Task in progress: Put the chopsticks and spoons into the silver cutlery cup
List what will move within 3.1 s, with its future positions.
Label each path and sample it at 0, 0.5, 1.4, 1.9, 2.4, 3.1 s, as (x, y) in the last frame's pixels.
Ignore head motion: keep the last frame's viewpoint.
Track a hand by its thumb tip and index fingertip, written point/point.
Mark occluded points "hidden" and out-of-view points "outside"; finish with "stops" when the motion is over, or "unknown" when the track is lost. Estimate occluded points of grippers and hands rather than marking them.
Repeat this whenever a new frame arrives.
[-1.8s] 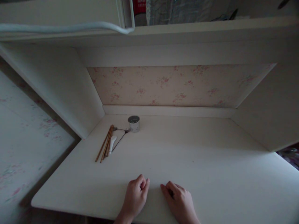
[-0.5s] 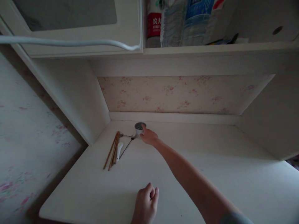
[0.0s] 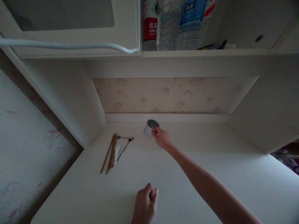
silver cutlery cup: (151, 128) (171, 160) (170, 159) (170, 159) (170, 158) (170, 163)
wooden chopstick: (107, 154) (107, 154) (109, 151) (105, 148) (159, 136) (165, 145)
left hand: (157, 189)/(151, 199) (159, 191)/(152, 202) (111, 151)/(109, 153) (115, 143)/(112, 144) (164, 140)/(160, 137) (166, 151)/(166, 149)
right hand: (153, 132)/(153, 131) (176, 163)/(174, 164) (190, 183)/(189, 176) (188, 182)/(187, 176) (167, 166)/(176, 151) (166, 171)/(171, 156)

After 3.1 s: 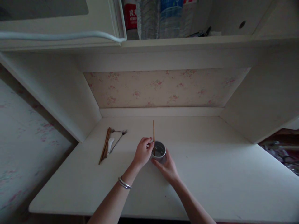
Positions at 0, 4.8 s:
wooden chopstick: (154, 136) (155, 142)
right hand: (154, 159)/(159, 146) (157, 145)/(154, 146)

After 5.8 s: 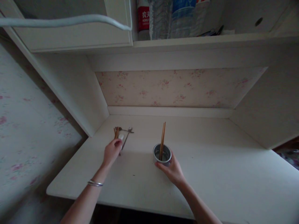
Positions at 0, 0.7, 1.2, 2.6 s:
wooden chopstick: (115, 144) (115, 143) (119, 134) (162, 139)
left hand: (123, 142)/(123, 142) (118, 143)/(114, 148) (122, 137)/(121, 139) (161, 145)/(161, 144)

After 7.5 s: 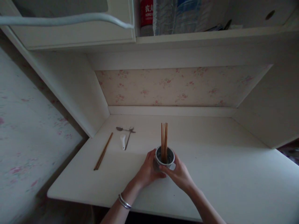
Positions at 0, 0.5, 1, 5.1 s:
wooden chopstick: (103, 152) (106, 146) hidden hidden
wooden chopstick: (105, 152) (105, 152) (105, 152) (173, 136)
left hand: (165, 176)/(159, 150) (108, 143)/(107, 143) unknown
right hand: (162, 165)/(168, 148) (163, 167)/(167, 152) (163, 167)/(167, 152) (171, 144)/(168, 146)

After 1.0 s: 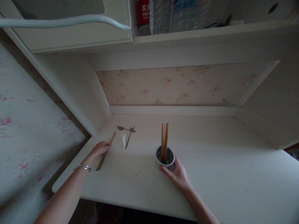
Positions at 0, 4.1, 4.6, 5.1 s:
wooden chopstick: (103, 157) (172, 135) (170, 141) (169, 142)
right hand: (162, 166)/(166, 152) (170, 144)/(167, 145) (169, 146)/(166, 144) (166, 156)/(169, 143)

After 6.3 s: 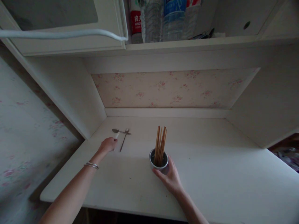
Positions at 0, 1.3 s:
white ceramic spoon: (116, 136) (160, 153)
left hand: (117, 140)/(115, 146) (158, 156)/(156, 156)

